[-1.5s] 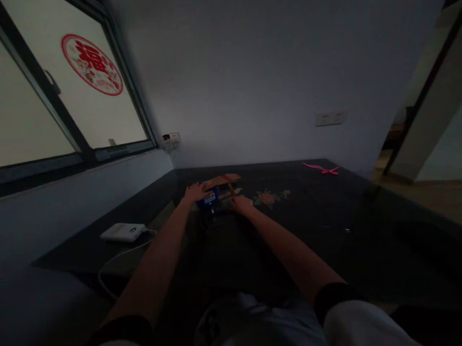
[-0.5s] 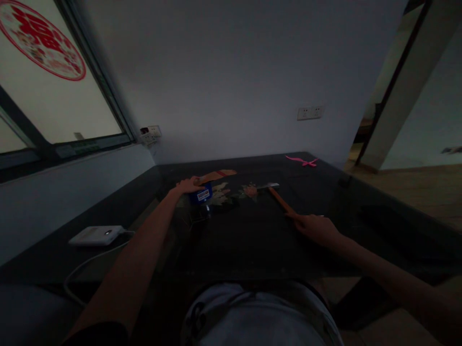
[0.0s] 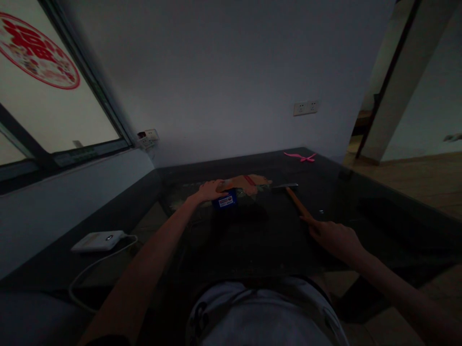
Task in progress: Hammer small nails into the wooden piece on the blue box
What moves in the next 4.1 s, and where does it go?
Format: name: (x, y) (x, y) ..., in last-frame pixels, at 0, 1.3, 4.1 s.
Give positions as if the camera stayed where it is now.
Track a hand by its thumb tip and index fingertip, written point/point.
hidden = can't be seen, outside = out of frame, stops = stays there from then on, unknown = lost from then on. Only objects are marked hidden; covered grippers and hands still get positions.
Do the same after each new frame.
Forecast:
wooden-handled hammer: (300, 206) (309, 205) (300, 193)
flat wooden piece with red stripes: (242, 184) (255, 193) (255, 193)
small blue box: (225, 201) (242, 212) hidden
left hand: (231, 195)/(227, 182) (225, 184)/(224, 172) (210, 184)/(210, 187)
right hand: (312, 229)/(304, 218) (317, 229)/(312, 220) (309, 208)/(307, 208)

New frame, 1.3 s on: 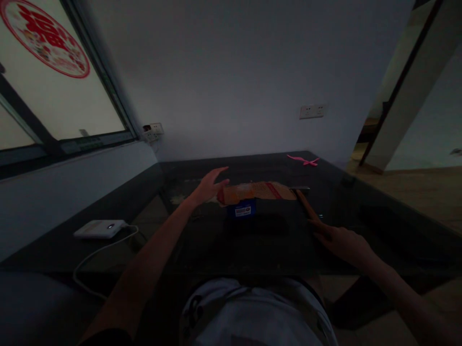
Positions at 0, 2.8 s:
wooden-handled hammer: (309, 209) (301, 196)
left hand: (227, 182)/(226, 170) (212, 181)/(212, 184)
right hand: (316, 232)/(311, 223) (309, 211)/(307, 211)

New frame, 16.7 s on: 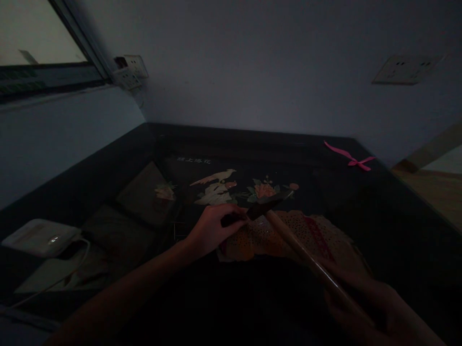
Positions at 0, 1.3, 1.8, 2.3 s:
wooden-handled hammer: hidden (341, 244) (328, 250) (327, 253)
small nail: hidden hidden (176, 223) (183, 212)
left hand: (243, 222)/(246, 218) (170, 225)/(172, 223) (165, 231)/(161, 234) (174, 218)/(179, 214)

